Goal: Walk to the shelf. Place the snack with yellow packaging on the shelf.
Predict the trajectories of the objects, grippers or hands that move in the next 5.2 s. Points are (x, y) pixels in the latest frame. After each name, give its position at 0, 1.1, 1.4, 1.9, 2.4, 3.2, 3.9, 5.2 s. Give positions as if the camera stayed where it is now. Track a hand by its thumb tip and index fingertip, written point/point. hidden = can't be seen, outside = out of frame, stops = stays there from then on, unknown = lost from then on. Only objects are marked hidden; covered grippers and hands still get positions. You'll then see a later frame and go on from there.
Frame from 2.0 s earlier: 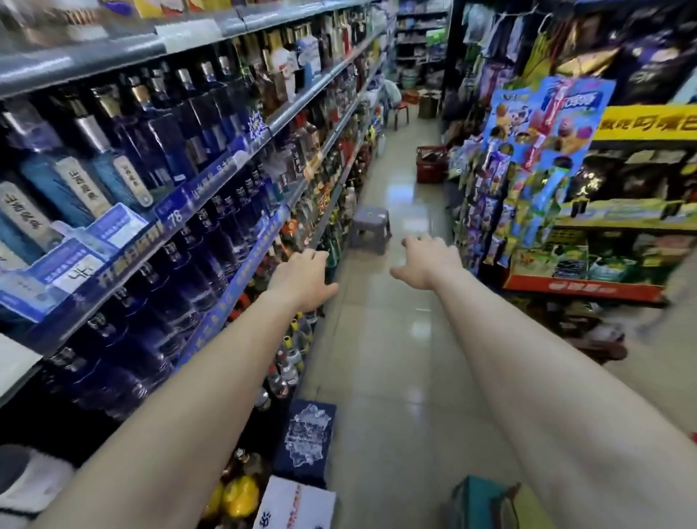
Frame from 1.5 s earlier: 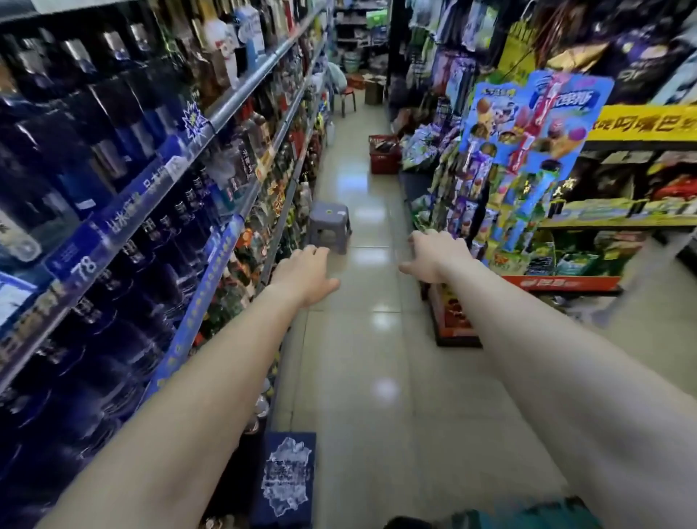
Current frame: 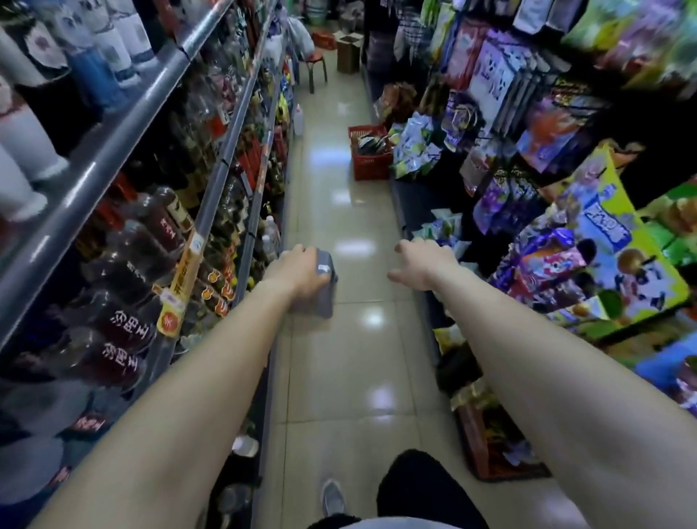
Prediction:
left hand: (325, 272)/(315, 252) (370, 129)/(364, 122) (375, 101)/(370, 95) (397, 86)/(393, 83) (426, 89)/(430, 86) (431, 117)/(448, 120) (441, 228)/(453, 230) (433, 271)/(449, 271)
right hand: (390, 272)/(400, 248) (407, 132)/(416, 128) (410, 106)/(420, 104) (422, 94)/(431, 95) (449, 93)/(461, 97) (430, 132)/(445, 145) (439, 243)/(451, 253) (436, 299)/(451, 309)

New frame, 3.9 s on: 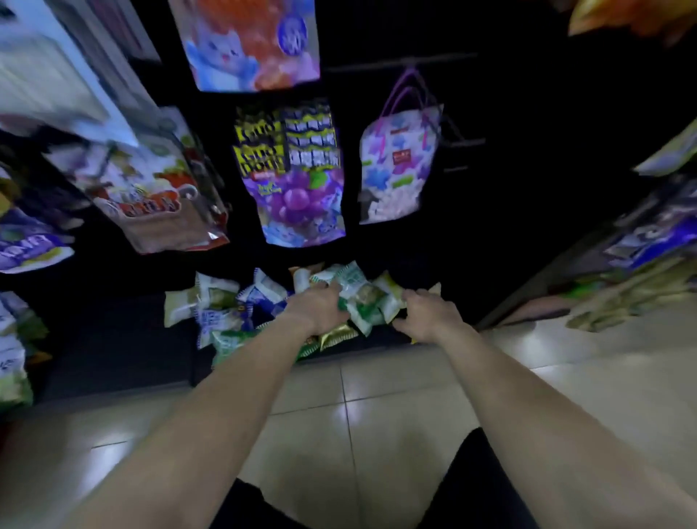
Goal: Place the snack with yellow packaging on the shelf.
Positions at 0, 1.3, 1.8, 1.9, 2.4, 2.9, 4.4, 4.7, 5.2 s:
yellow and white snack bag: hidden (433, 337) (423, 311) (423, 311) (422, 305) (424, 259) stops
yellow and white snack bag: hidden (400, 315) (400, 315) (400, 315) (400, 315) (400, 315) (402, 295) (412, 294) (415, 286)
left hand: (351, 314)/(337, 290) (388, 339)/(385, 311) (409, 312)/(410, 283) (410, 312)/(410, 282) (421, 313)/(415, 287) (422, 264)/(415, 242) (379, 289)/(378, 274) (402, 307)/(402, 280) (403, 275)/(404, 271)
right hand: (392, 322)/(401, 301) (442, 338)/(453, 315) (421, 324)/(438, 308) (419, 323)/(439, 305) (410, 322)/(437, 297) (427, 305)/(441, 289) (412, 300)/(418, 301) (423, 288)/(427, 296) (414, 297)/(430, 280)

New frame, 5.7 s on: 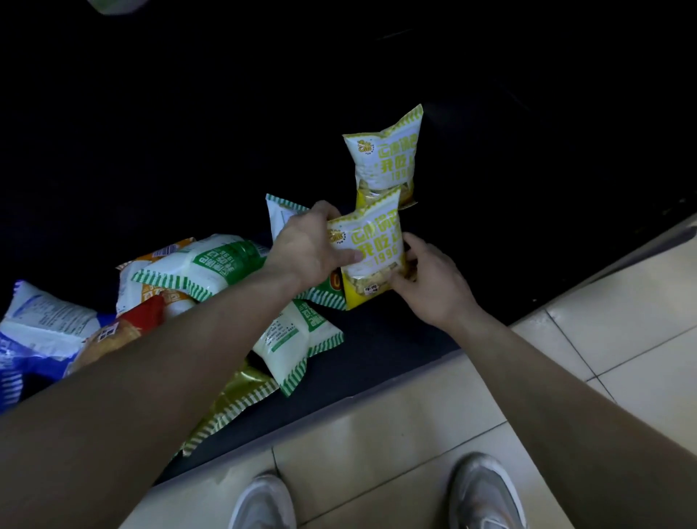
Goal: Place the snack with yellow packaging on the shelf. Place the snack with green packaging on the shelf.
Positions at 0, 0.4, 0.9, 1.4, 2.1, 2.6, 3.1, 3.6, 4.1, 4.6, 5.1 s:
yellow and white snack bag: (370, 250) (416, 196) (418, 203) (403, 282) (422, 264) (414, 198) (409, 192) stops
green and white snack bag: (292, 224) (292, 224) (292, 224) (292, 224) (292, 224) (292, 224) (292, 224) (301, 249) (296, 246) (333, 267) (403, 266)
left hand: (363, 254)/(338, 216) (406, 200)/(385, 162) (387, 199)/(361, 140) (262, 285)/(241, 239) (406, 321)/(421, 263) (405, 186)/(392, 164) (384, 194)/(354, 158) (271, 277)/(257, 243) (258, 285)/(256, 258) (314, 280)/(281, 207) (402, 263)/(379, 215)
right hand: (386, 273)/(399, 236) (420, 278)/(434, 252) (409, 292)/(421, 262) (393, 294)/(409, 257) (443, 291)/(462, 251) (429, 297)/(441, 256) (408, 299)/(417, 262) (311, 278)/(338, 266) (297, 269)/(318, 254) (368, 303)/(371, 260) (424, 321)/(439, 273)

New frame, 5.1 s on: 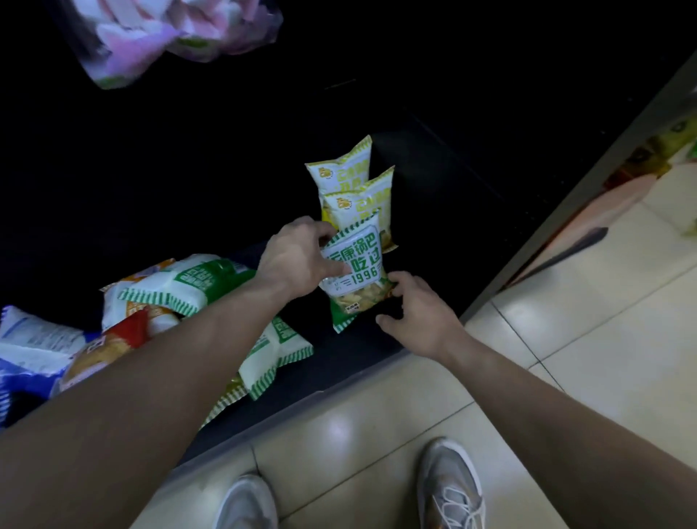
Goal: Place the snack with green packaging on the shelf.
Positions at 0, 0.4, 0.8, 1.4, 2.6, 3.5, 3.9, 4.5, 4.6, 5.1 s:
green and white snack bag: (355, 270) (395, 252) (394, 251) (385, 237) stops
green and white snack bag: (270, 352) (270, 352) (270, 352) (239, 344) (250, 320) (282, 303) (363, 305) (427, 291) (427, 291) (416, 297)
left hand: (353, 268)/(333, 229) (392, 247)/(378, 221) (389, 243)/(372, 203) (213, 314)/(195, 276) (208, 301)/(190, 266) (267, 313)/(239, 282) (363, 300)/(331, 260) (419, 288)/(395, 251) (418, 288)/(396, 250) (390, 279)/(383, 250)
right hand: (376, 316)/(388, 275) (389, 329)/(399, 298) (387, 328)/(398, 297) (260, 331)/(285, 309) (283, 309)/(292, 298) (320, 330)/(326, 285) (392, 335)/(400, 306) (425, 344)/(437, 320) (421, 346)/(434, 323) (415, 339)/(436, 319)

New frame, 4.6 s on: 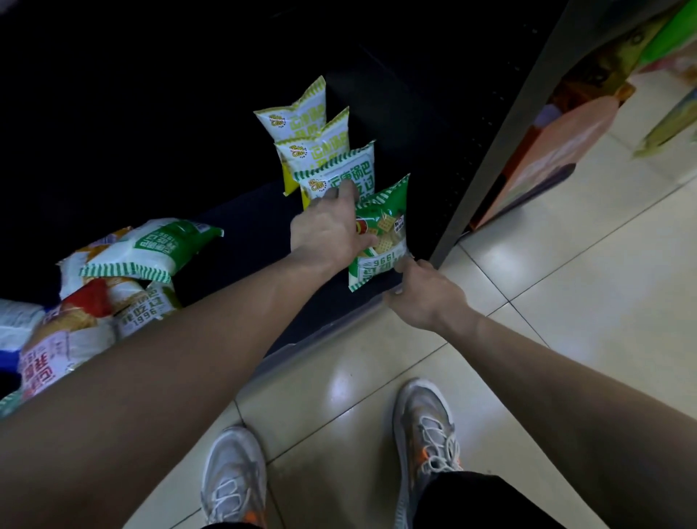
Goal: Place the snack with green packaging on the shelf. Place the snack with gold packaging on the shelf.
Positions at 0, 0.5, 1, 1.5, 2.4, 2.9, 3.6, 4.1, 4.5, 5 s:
green and white snack bag: (381, 235) (373, 242) (353, 267) (315, 257) (341, 260) (381, 231) (368, 231) (363, 246) stops
gold and white snack bag: (145, 311) (145, 311) (145, 311) (145, 311) (145, 311) (145, 311) (145, 311) (145, 311) (140, 350) (171, 344)
left hand: (378, 234)/(352, 197) (349, 227)/(340, 198) (332, 280)/(324, 245) (306, 247)/(299, 221) (334, 253)/(327, 216) (376, 217)/(358, 191) (336, 222)/(313, 175) outside outside (11, 399)/outside
right hand: (385, 292)/(398, 269) (379, 286)/(400, 266) (365, 303)/(382, 239) (335, 281)/(385, 213) (359, 271)/(379, 190) (394, 289)/(406, 261) (367, 274)/(377, 251) (162, 276)/(186, 220) (134, 362)/(179, 330) (156, 377)/(195, 335)

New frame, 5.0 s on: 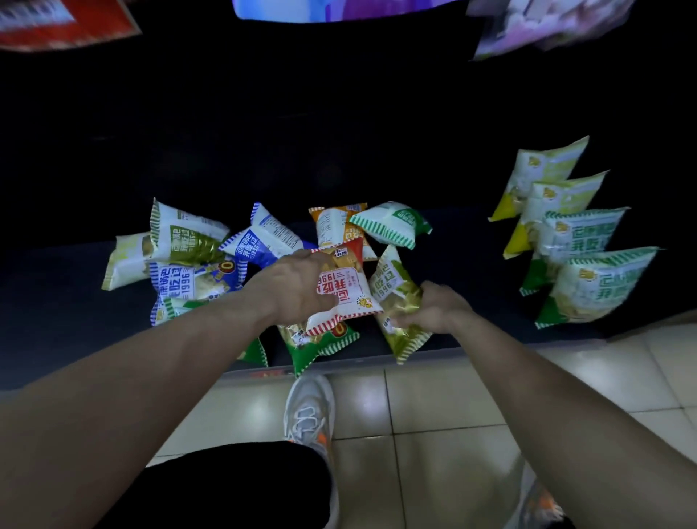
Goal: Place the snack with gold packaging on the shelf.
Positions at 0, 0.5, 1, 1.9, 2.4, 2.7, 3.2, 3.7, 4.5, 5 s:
gold and white snack bag: (397, 304) (480, 287) (498, 287) (501, 282) (541, 225) (499, 217) (488, 188) (484, 184) (467, 171) (467, 171)
left hand: (339, 298)/(330, 251) (455, 294)/(448, 200) (476, 298)/(453, 228) (488, 284)/(487, 191) (529, 229)/(484, 176) (483, 208)/(448, 161) (475, 189)/(459, 157) (469, 180)/(440, 152) (342, 243)/(328, 215) (330, 216)/(317, 199)
right hand: (388, 324)/(411, 305) (509, 340)/(494, 246) (531, 314)/(535, 223) (496, 318)/(503, 254) (535, 270)/(539, 209) (577, 228)/(598, 189) (565, 197)/(575, 175) (542, 207)/(547, 187) (400, 259)/(403, 223) (433, 193)/(439, 197)

